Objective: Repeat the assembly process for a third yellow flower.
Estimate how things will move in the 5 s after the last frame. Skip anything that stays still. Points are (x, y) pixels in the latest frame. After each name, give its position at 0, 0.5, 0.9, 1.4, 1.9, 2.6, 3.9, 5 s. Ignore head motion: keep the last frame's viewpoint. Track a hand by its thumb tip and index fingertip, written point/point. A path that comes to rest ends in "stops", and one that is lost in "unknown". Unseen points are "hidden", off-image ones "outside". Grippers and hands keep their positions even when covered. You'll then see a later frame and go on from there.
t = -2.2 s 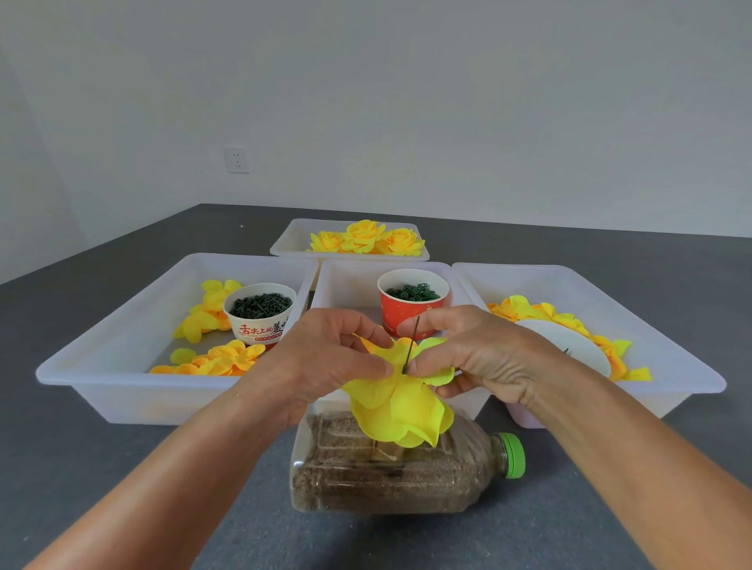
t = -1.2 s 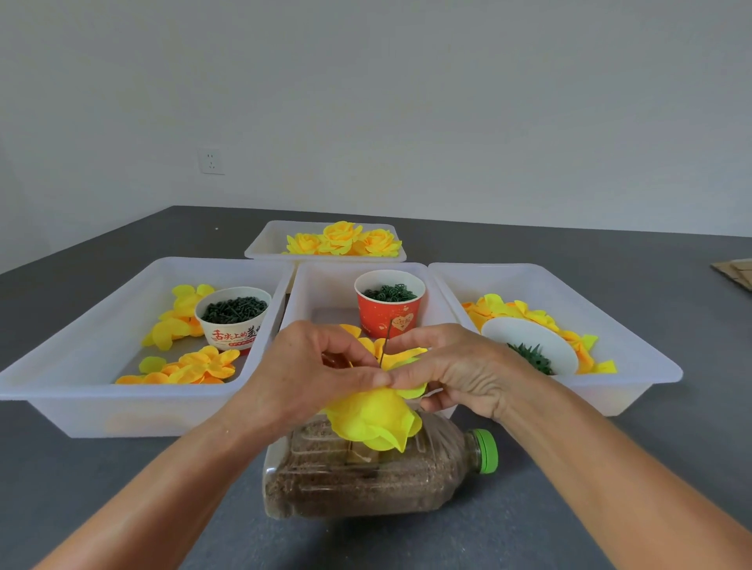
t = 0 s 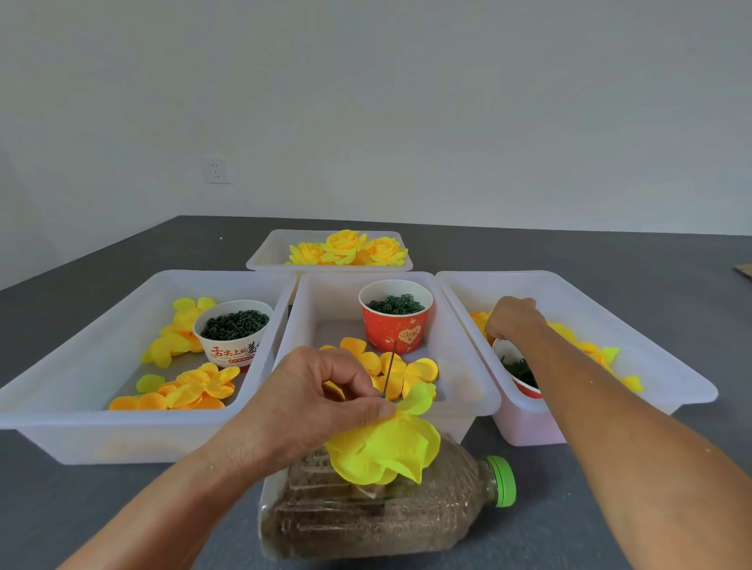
yellow four-lobed petal layer: hidden (493, 306) (518, 267) (469, 296) (407, 345) (401, 347) (538, 266) (445, 302)
right hand: (501, 332)/(501, 328) (517, 310)/(514, 314) (540, 259)/(542, 268) (466, 302)/(465, 297) (414, 342)/(419, 314) (400, 360)/(391, 320) (498, 294)/(510, 288) (442, 314)/(444, 300)

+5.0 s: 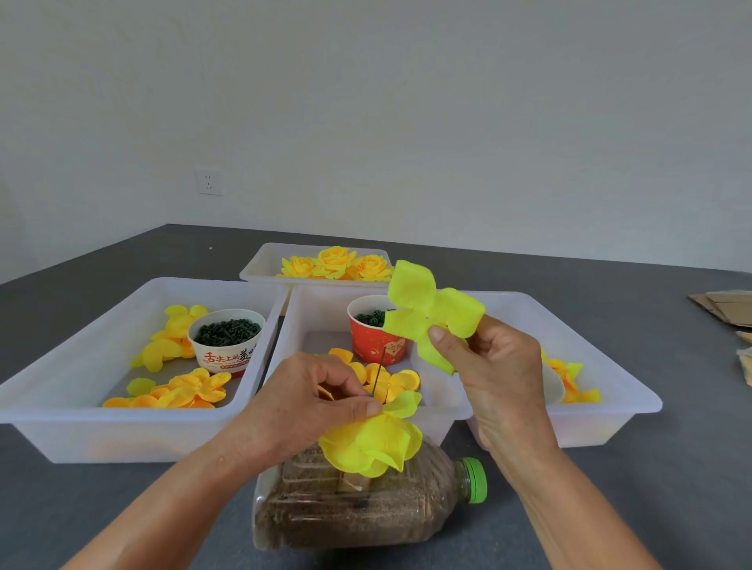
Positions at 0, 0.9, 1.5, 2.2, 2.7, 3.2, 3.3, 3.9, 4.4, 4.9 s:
yellow four-lobed petal layer: (429, 315) (388, 346) (376, 355) (364, 397) (354, 406) (350, 409) (350, 408) (364, 413) (376, 415) hidden
left hand: (382, 408)/(373, 412) (381, 404)/(376, 409) (380, 404)/(373, 412) (353, 419)/(362, 398) (344, 431)/(363, 396) (342, 432)/(364, 402) (330, 428)/(359, 404) (386, 408)/(360, 369) (380, 409)/(378, 416) (382, 408)/(382, 417)
right hand: (426, 326)/(428, 312) (386, 357)/(375, 342) (391, 358)/(375, 336) (398, 367)/(380, 374) (387, 397)/(372, 395) (388, 420)/(367, 416) (390, 425)/(367, 419) (386, 439)/(376, 445) (376, 442)/(357, 420) (478, 316)/(472, 321)

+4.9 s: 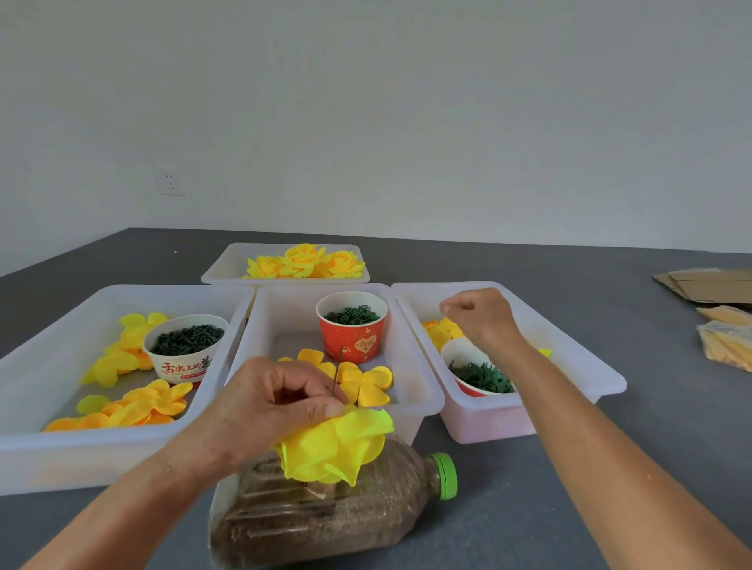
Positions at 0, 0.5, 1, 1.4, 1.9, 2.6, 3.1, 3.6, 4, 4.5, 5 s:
yellow four-lobed petal layer: hidden hidden hidden hidden (449, 313) (429, 272) (378, 301) (353, 325) (353, 327) (372, 329) (369, 335)
right hand: (446, 308)/(441, 313) (432, 347)/(428, 344) (434, 345)/(432, 344) (439, 336)/(438, 335) (456, 311)/(463, 305) (432, 279)/(438, 272) (376, 295)/(378, 282) (352, 316)/(359, 302) (382, 318)/(364, 318) (397, 332)/(384, 338) (385, 330)/(383, 328)

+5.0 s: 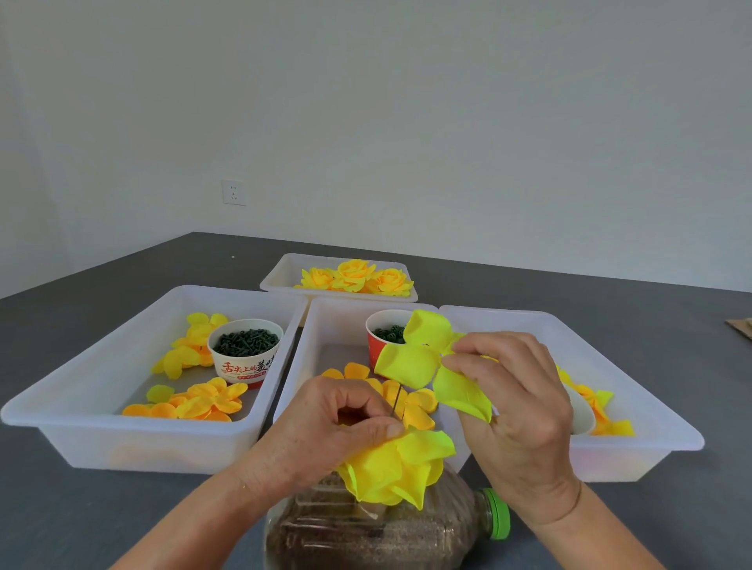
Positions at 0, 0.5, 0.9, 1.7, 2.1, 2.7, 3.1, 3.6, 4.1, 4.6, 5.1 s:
partly assembled yellow fabric flower: (394, 464) (393, 462) (393, 462) (390, 465) (391, 465) (388, 457) (385, 455) (387, 455) (382, 452) (385, 459) (386, 462)
yellow four-lobed petal layer: (435, 360) (410, 360) (405, 367) (404, 378) (397, 376) (388, 418) (384, 428) (385, 436) (381, 432) (385, 440) (389, 440)
left hand: (403, 426)/(395, 435) (403, 426)/(394, 434) (397, 421)/(392, 430) (398, 432)/(398, 431) (391, 439)/(395, 428) (372, 452)/(373, 402) (376, 459)/(371, 384) (365, 458)/(379, 414) (353, 421)/(373, 418) (380, 427)/(378, 424) (401, 435)/(403, 416)
right hand: (451, 356)/(448, 354) (410, 358)/(417, 350) (412, 374)/(410, 351) (407, 381)/(402, 365) (418, 391)/(400, 373) (410, 402)/(399, 401) (402, 412)/(390, 411) (395, 426)/(388, 430) (429, 434)/(390, 436) (371, 441)/(384, 444) (377, 432)/(375, 433)

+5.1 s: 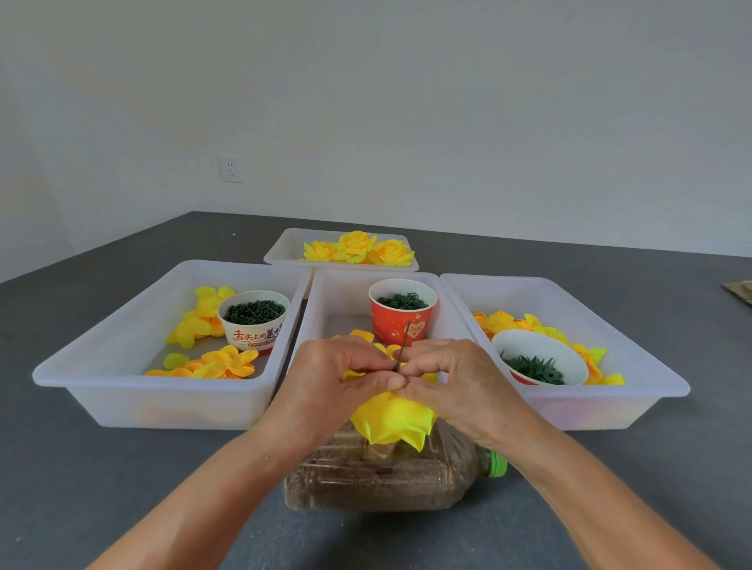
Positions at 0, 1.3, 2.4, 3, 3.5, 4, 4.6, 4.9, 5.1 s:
green star-shaped plastic calyx: hidden hidden (531, 353) (518, 320) (404, 314) (405, 324) (399, 343) (395, 369) (391, 374)
left hand: (407, 381)/(408, 366) (403, 383)/(405, 388) (402, 382)/(406, 384) (403, 382)/(406, 383) (403, 380)/(407, 385) (402, 380)/(405, 384) stops
right hand: (385, 381)/(383, 383) (535, 366)/(535, 366) (539, 359)/(528, 349) (520, 323)/(517, 313) (403, 316)/(404, 304) (408, 325)/(407, 309) (409, 341)/(401, 336) (398, 364)/(394, 366) (389, 364)/(396, 361)

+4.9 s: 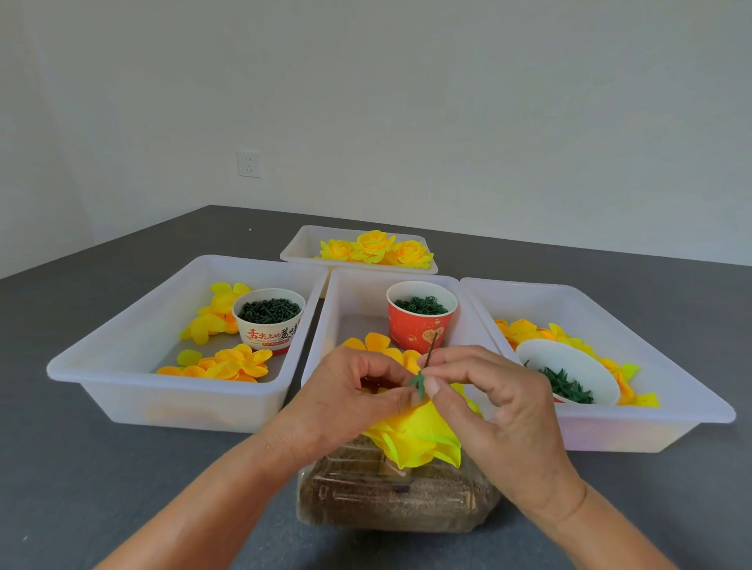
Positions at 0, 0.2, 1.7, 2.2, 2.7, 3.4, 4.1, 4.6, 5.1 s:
green star-shaped plastic calyx: (419, 383) (415, 388) (416, 386) (421, 394) (418, 394) (416, 405) (411, 395) stops
left hand: (429, 394)/(428, 396) (425, 392)/(432, 393) (427, 392)/(427, 374) (420, 394)/(423, 389) (414, 376)/(426, 379) (419, 391)/(415, 396) (417, 399)/(427, 385) (416, 398)/(414, 393) (402, 375)/(414, 376)
right hand: (423, 378)/(419, 380) (412, 377)/(421, 375) (408, 389)/(406, 375) (406, 392)/(408, 389) (421, 397)/(415, 381) (404, 405)/(406, 399) (406, 394)/(404, 383) (412, 395)/(406, 401) (424, 388)/(413, 384)

